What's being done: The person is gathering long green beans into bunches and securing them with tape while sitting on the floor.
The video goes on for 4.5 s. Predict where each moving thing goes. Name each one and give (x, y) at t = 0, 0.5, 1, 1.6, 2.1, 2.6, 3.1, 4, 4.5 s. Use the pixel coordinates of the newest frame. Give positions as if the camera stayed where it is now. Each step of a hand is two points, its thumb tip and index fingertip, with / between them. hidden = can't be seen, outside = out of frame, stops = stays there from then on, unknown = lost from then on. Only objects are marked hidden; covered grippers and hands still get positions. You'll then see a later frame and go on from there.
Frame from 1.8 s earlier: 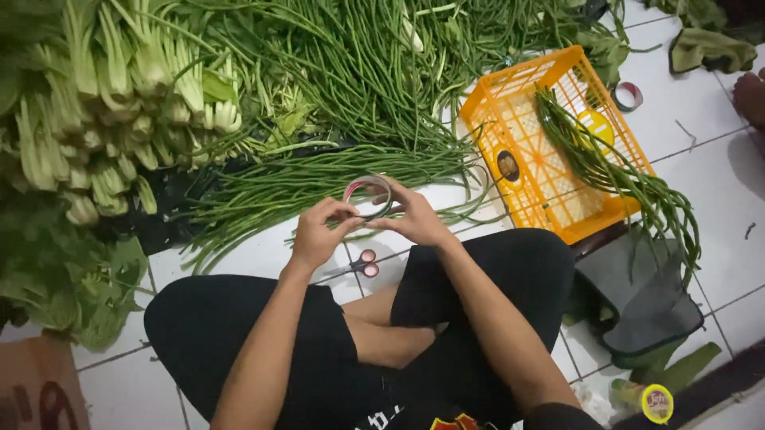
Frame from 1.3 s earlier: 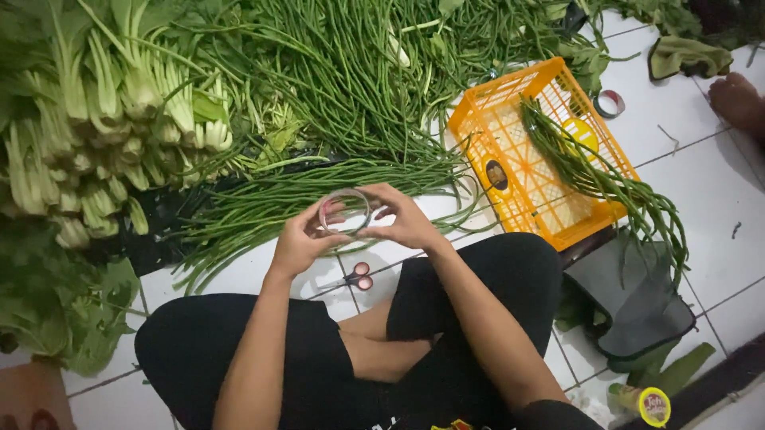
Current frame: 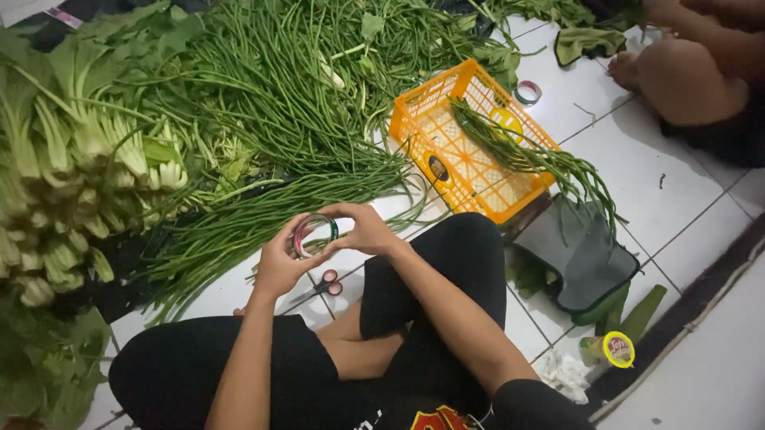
roll of green printed tape: (314, 235) (318, 227) (321, 222) (326, 226) (325, 244) (314, 235) (311, 228) (313, 226) (320, 226)
left hand: (330, 256)/(306, 217) (325, 251)/(301, 211) (326, 245)/(306, 210) (317, 250)/(307, 221) (321, 271)/(316, 228) (318, 260)/(300, 224) (317, 248)/(291, 220) (317, 248)/(292, 224) (306, 250)/(293, 228)
right hand: (325, 257)/(321, 212) (330, 237)/(330, 206) (336, 234)/(329, 202) (345, 229)/(336, 207) (344, 243)/(330, 224) (335, 236)/(325, 213) (326, 242)/(321, 207) (325, 245)/(325, 194) (333, 242)/(321, 204)

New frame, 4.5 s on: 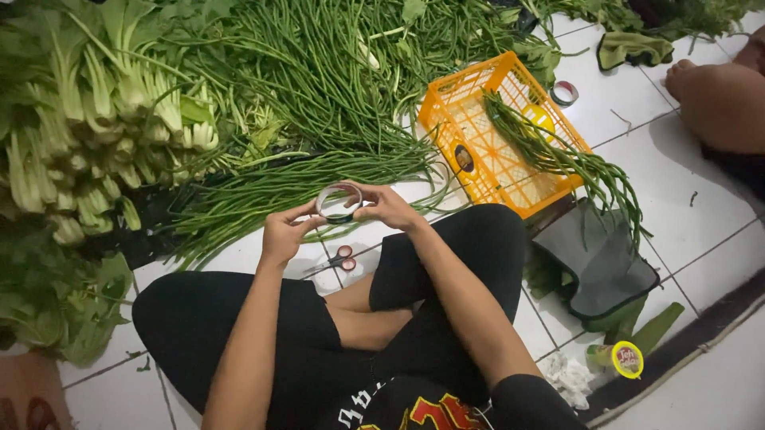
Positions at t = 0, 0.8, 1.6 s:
left hand: (324, 223)/(314, 201) (330, 239)/(325, 203) (325, 220)/(310, 192)
right hand: (351, 217)/(343, 181) (353, 229)/(338, 196) (347, 210)/(342, 186)

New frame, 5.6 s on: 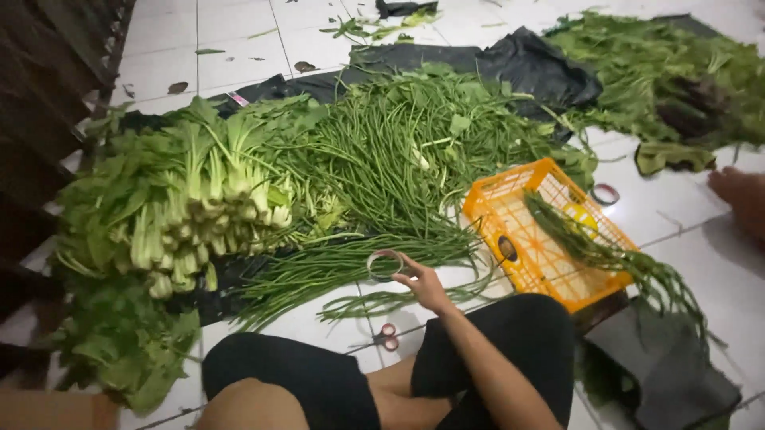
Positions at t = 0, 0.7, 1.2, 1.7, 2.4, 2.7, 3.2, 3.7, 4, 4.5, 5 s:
roll of green printed tape: (385, 265) (380, 285) (375, 284) (368, 280) (377, 277) (376, 274) (379, 262) (389, 269) (364, 286) stops
right hand: (393, 279)/(398, 254) (398, 293)/(392, 274) (391, 288)/(390, 271) (382, 288)/(385, 267) (389, 285)/(387, 263) (388, 280)/(386, 263) (385, 266)/(384, 247) (397, 263)/(386, 243) (376, 286)/(370, 271) (378, 285)/(372, 272) (374, 286)/(376, 273)

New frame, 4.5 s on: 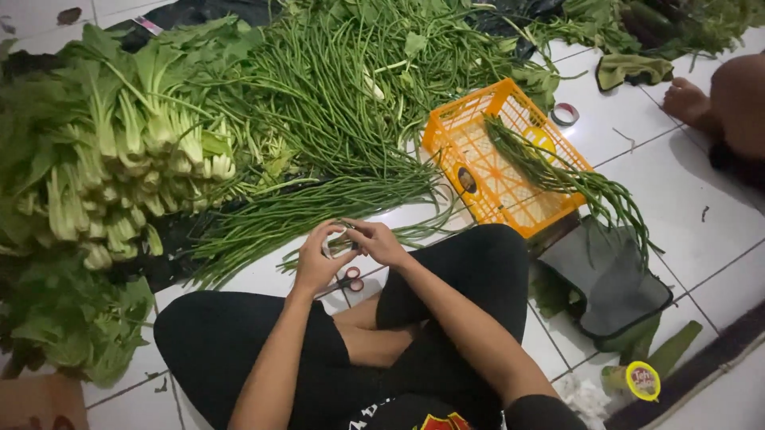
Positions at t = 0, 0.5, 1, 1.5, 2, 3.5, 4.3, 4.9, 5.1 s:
left hand: (355, 253)/(342, 231) (353, 247)/(334, 226) (361, 253)/(346, 218) (360, 255)/(344, 218) (360, 260)/(345, 222) (359, 260)/(342, 224) (351, 258)/(334, 222) (353, 248)/(342, 212) (352, 247)/(341, 211)
right hand: (347, 232)/(340, 219) (344, 234)/(345, 220) (347, 227)/(355, 227) (347, 226)/(355, 224) (344, 231)/(350, 226) (340, 233)/(345, 222) (339, 237)/(341, 222) (348, 227)/(351, 209) (346, 223)/(349, 206)

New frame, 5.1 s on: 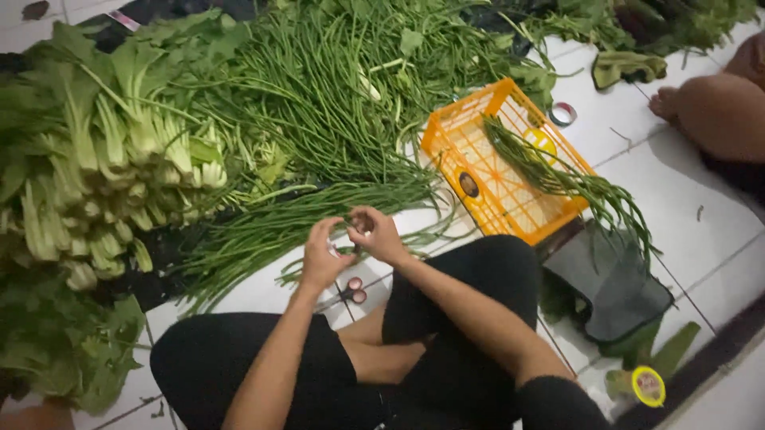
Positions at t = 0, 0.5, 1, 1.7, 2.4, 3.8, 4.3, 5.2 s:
roll of green printed tape: (343, 240) (338, 241) (339, 243) (338, 246) (338, 247) (335, 246) (337, 241) (323, 228)
left hand: (354, 259)/(342, 222) (356, 254)/(337, 220) (351, 256)/(337, 221) (344, 264)/(338, 228) (350, 266)/(339, 228) (347, 263)/(338, 226) (349, 260)/(335, 222) (348, 243)/(321, 203)
right hand: (347, 233)/(349, 216) (339, 235)/(344, 213) (340, 238)/(343, 217) (349, 235)/(342, 226) (347, 236)/(342, 228) (348, 236)/(340, 223) (347, 234)/(342, 217) (333, 218)/(328, 207)

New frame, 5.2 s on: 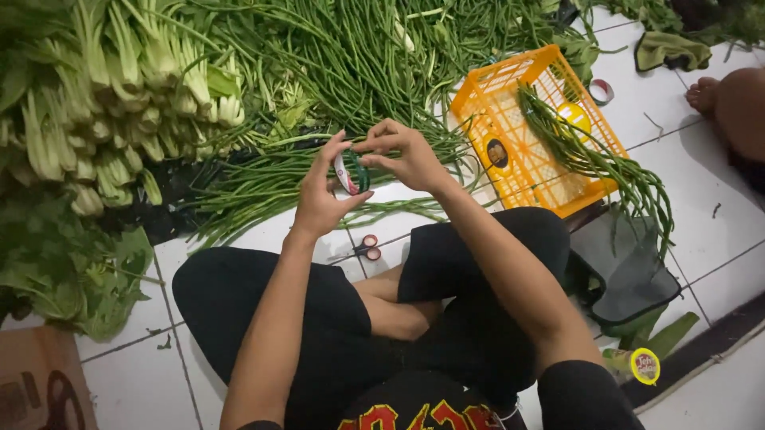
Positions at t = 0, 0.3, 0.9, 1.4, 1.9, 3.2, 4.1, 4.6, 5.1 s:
roll of green printed tape: (350, 171) (352, 172) (354, 164) (358, 173) (361, 171) (355, 192) stops
small scissors with red and black handles: (361, 250) (361, 250) (361, 250) (361, 250) (361, 250) (360, 248) (406, 169) (387, 174) (391, 168)
left hand: (375, 190)/(351, 142) (373, 189)/(351, 142) (373, 179)/(350, 140) (376, 195)/(355, 152) (374, 184)/(360, 154) (369, 193)/(358, 158) (369, 194)/(361, 158) (372, 198)/(365, 161) (368, 195)/(340, 154)
right hand: (362, 161)/(357, 147) (359, 156)/(359, 152) (364, 137)/(367, 138) (364, 146)/(359, 118) (371, 142)/(378, 117) (375, 250)/(366, 240) (427, 179)/(415, 156) (409, 182)/(396, 166) (407, 180)/(403, 154)

